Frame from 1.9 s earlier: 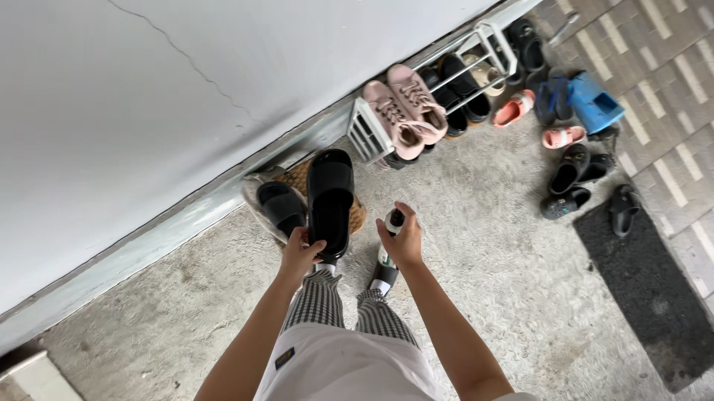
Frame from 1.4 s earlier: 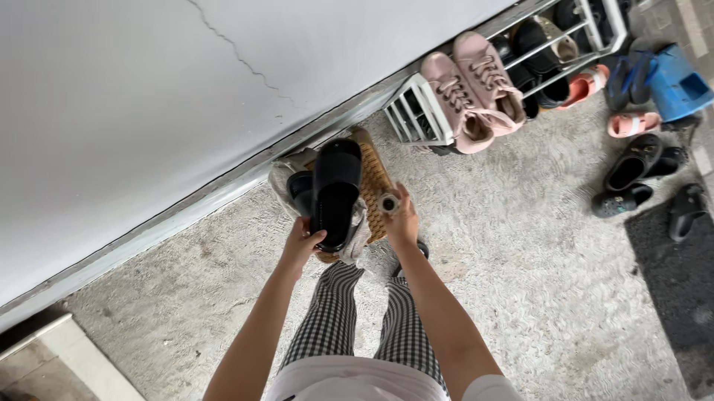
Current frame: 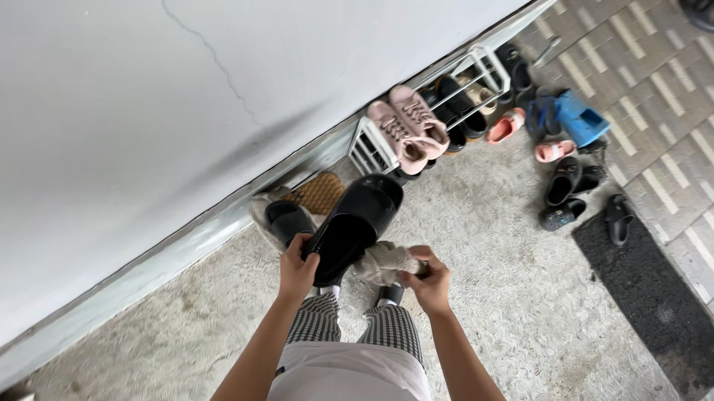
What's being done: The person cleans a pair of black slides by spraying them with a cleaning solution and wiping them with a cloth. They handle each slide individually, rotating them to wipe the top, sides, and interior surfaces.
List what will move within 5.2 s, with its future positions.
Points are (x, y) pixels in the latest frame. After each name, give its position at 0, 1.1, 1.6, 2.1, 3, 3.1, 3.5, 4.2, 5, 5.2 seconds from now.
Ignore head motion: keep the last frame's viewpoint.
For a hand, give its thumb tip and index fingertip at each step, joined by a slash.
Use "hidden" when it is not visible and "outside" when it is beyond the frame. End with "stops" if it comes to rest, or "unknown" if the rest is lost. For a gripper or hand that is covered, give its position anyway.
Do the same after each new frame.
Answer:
black slide sandal: (353, 228) (439, 231) (451, 209) (455, 237) (457, 210) (465, 224) (462, 239) (469, 241) (466, 244) (463, 243)
grey-beige wiping cloth: (386, 263) (503, 248) (487, 247) (541, 220) (487, 260) (506, 258) (529, 242) (528, 246) (518, 257) (504, 266)
left hand: (312, 255)/(316, 244) (423, 234)/(412, 208) (435, 215)/(431, 207) (443, 237)/(433, 207) (439, 221)/(426, 196) (450, 230)/(438, 203) (447, 242)/(443, 209) (450, 245)/(449, 215) stops
right hand: (398, 269)/(406, 251) (505, 238)/(539, 228) (477, 245)/(497, 226) (539, 209)/(555, 195) (477, 258)/(494, 239) (500, 248)/(520, 232) (522, 240)/(538, 222) (518, 242)/(532, 224) (500, 261)/(510, 243) (483, 277)/(492, 257)

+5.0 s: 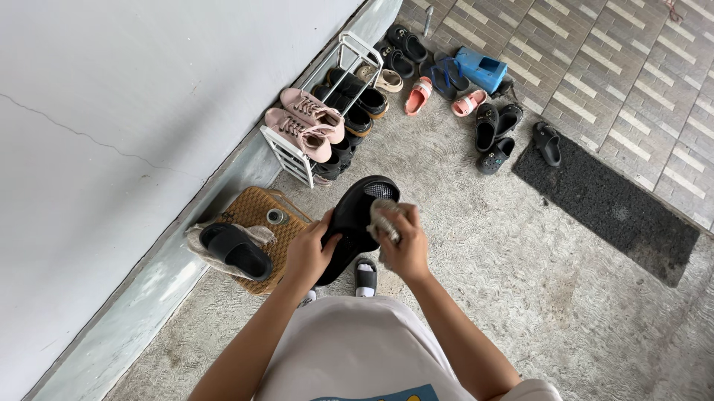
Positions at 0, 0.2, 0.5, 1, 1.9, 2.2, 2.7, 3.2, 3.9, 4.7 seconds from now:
black slide sandal: (354, 226) (351, 226) (359, 235) (358, 233) (368, 234) (358, 237) (364, 238) (363, 238) (366, 230) (335, 248)
grey-beige wiping cloth: (384, 218) (376, 229) (394, 217) (386, 236) (402, 208) (375, 221) (399, 210) (397, 212) (400, 202) (384, 220)
left hand: (338, 235)/(331, 210) (336, 234)/(329, 209) (345, 250)/(344, 219) (348, 252)/(345, 234) (348, 258)/(353, 232) (339, 254)/(346, 233) (339, 263)/(344, 234) (337, 260)/(340, 233) (340, 251)/(347, 226) (320, 254)/(324, 233)
right hand: (380, 228)/(380, 210) (372, 247)/(369, 227) (391, 225)/(389, 206) (384, 253)/(379, 234) (397, 219)/(397, 202) (365, 234)/(369, 219) (399, 215)/(400, 199) (400, 219)/(396, 197) (402, 213)/(400, 191) (381, 238)/(373, 216)

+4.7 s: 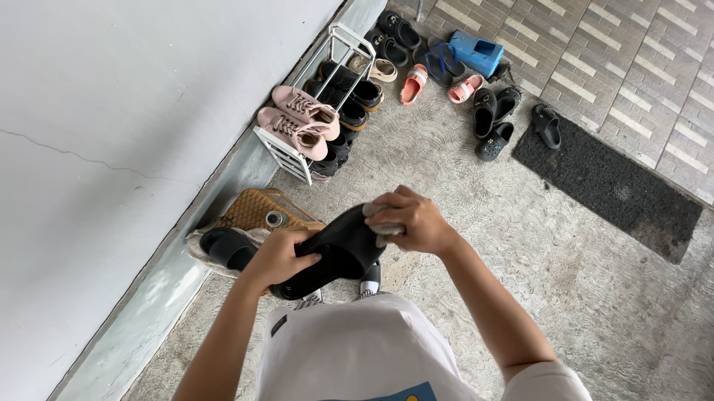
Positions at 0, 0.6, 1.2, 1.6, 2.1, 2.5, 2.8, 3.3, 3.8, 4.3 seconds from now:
black slide sandal: (334, 251) (334, 257) (335, 254) (350, 236) (354, 226) (351, 219) (363, 224) (368, 222) (352, 211) (358, 221)
grey-beige wiping cloth: (382, 221) (387, 227) (380, 230) (389, 226) (397, 229) (410, 213) (379, 211) (402, 206) (353, 216) (407, 195)
left hand: (319, 258)/(321, 236) (318, 267)/(320, 244) (318, 268)/(320, 241) (320, 269)/(326, 245) (323, 253)/(331, 233) (328, 237)/(332, 213) (342, 237)/(349, 222) (339, 245)/(344, 224) (334, 235)/(332, 218) (339, 239)/(333, 222)
right hand: (380, 239)/(371, 218) (399, 245)/(376, 217) (371, 233)/(373, 221) (383, 210)/(388, 200) (389, 196)/(387, 193) (413, 203)/(421, 187) (371, 222)/(376, 204) (401, 179)/(406, 173) (354, 229)/(348, 218) (415, 182)/(428, 166)

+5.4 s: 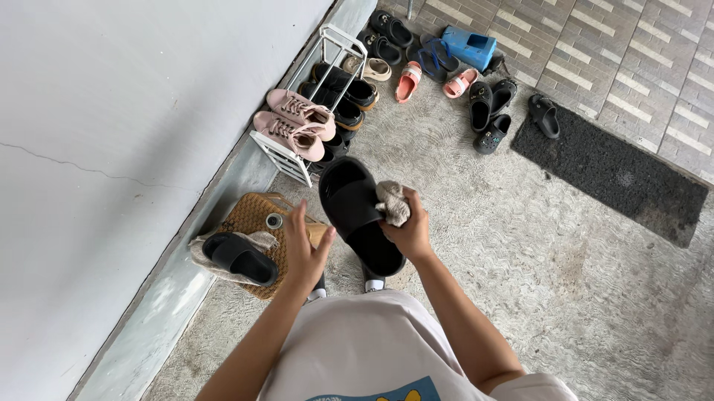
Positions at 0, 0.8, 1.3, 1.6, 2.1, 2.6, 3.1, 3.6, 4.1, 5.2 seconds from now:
black slide sandal: (358, 215) (350, 212) (362, 213) (359, 231) (365, 233) (362, 226) (337, 223) (346, 223) (337, 221) (346, 232)
grey-beige wiping cloth: (392, 203) (382, 223) (385, 228) (384, 253) (387, 252) (378, 230) (370, 211) (359, 228) (378, 211) (384, 212)
left hand: (332, 229)/(305, 199) (353, 224)/(327, 194) (346, 251)/(354, 195) (337, 268)/(353, 210) (341, 266)/(358, 211) (363, 258)/(356, 208) (332, 255)/(320, 210) (341, 254)/(334, 209) (330, 253)/(323, 213) (344, 271)/(340, 225)
right hand: (380, 221)/(396, 190) (375, 229)/(380, 207) (381, 229)/(382, 204) (374, 242)/(364, 223) (388, 260)/(381, 251) (375, 239)/(373, 216) (370, 224)/(376, 196) (359, 235)/(353, 216) (379, 220)/(390, 199) (384, 219)/(381, 207)

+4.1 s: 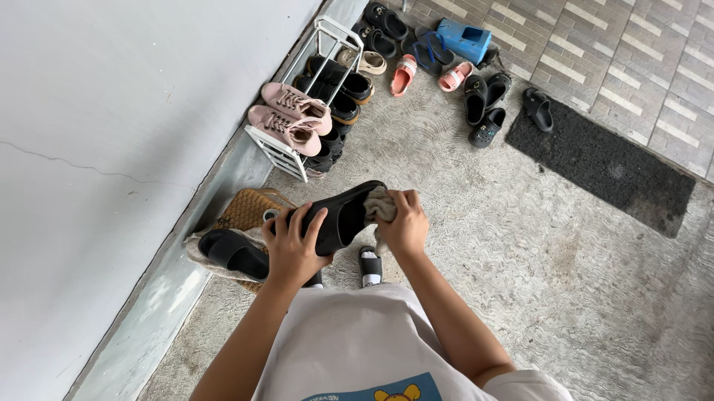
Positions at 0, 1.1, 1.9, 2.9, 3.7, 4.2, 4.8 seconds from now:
black slide sandal: (337, 218) (347, 229) (347, 225) (350, 225) (346, 224) (346, 230) (349, 237)
grey-beige wiping cloth: (378, 208) (384, 209) (392, 204) (381, 206) (402, 195) (379, 211) (404, 218)
left hand: (330, 250)/(324, 210) (345, 268)/(341, 222) (342, 256)/(326, 210) (343, 248)/(330, 220) (340, 250)/(323, 221) (344, 260)/(327, 222) (336, 272)/(323, 232)
right hand: (379, 218)/(389, 197) (384, 216)/(381, 205) (386, 223)/(395, 194) (374, 211)/(378, 204) (399, 196)/(402, 188) (375, 213)/(380, 207) (422, 198)/(419, 188)

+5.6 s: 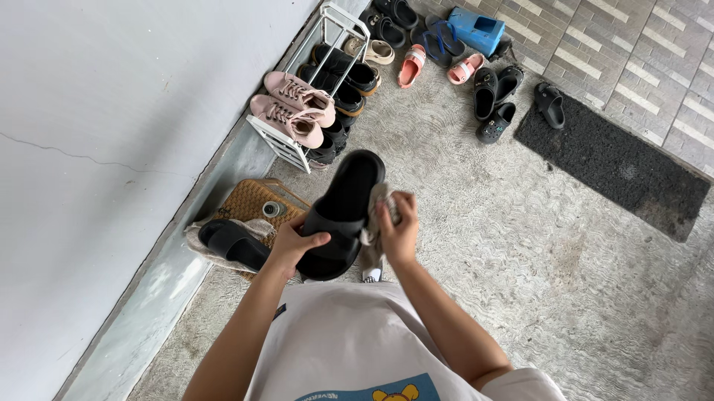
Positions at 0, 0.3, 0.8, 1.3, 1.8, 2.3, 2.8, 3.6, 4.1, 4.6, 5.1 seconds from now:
black slide sandal: (340, 215) (340, 217) (322, 188) (345, 223) (342, 213) (344, 217) (348, 211) (354, 215) (355, 208) (348, 206) (351, 202)
grey-beige wiping cloth: (379, 215) (385, 193) (362, 229) (401, 188) (390, 209) (378, 192) (406, 207) (370, 238) (378, 243) (386, 223) (385, 212)
left hand: (329, 237)/(322, 214) (333, 240)/(322, 209) (315, 208)/(306, 193) (341, 257)/(325, 207) (341, 249)/(327, 199) (345, 257)/(330, 205) (347, 249)/(338, 199) (348, 250)/(346, 205) (351, 241)/(345, 204) (343, 220)/(321, 181) (348, 232)/(343, 213)
right hand: (379, 204)/(383, 198) (378, 193)/(389, 178) (357, 234)/(356, 217) (393, 198)/(412, 170) (363, 236)/(349, 227) (379, 209)/(381, 186) (377, 234)/(362, 239) (372, 246)/(365, 233) (383, 234)/(386, 200) (393, 212)/(394, 183) (368, 228)/(379, 187)

